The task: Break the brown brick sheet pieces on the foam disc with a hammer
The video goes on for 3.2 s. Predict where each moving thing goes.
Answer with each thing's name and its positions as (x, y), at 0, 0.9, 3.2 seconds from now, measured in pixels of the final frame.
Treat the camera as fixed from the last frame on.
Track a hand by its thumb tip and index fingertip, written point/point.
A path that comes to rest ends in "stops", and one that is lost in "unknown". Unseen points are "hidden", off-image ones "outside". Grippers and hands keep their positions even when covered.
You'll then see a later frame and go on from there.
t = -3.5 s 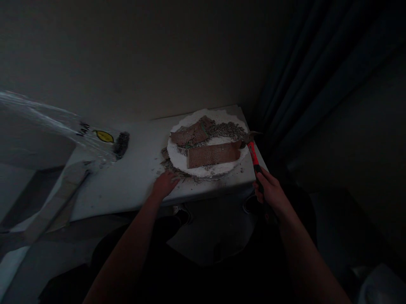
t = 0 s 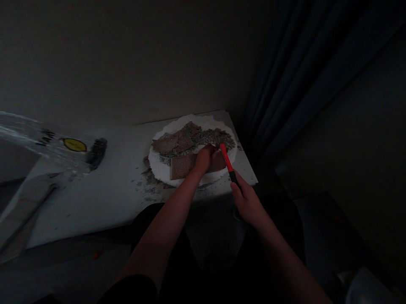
claw hammer with red and black handle: (228, 163) (231, 164) (209, 134)
left hand: (218, 150)/(218, 153) (206, 149)/(210, 144) unknown
right hand: (232, 183)/(229, 167) (232, 184)/(231, 169) (223, 148)/(221, 143)

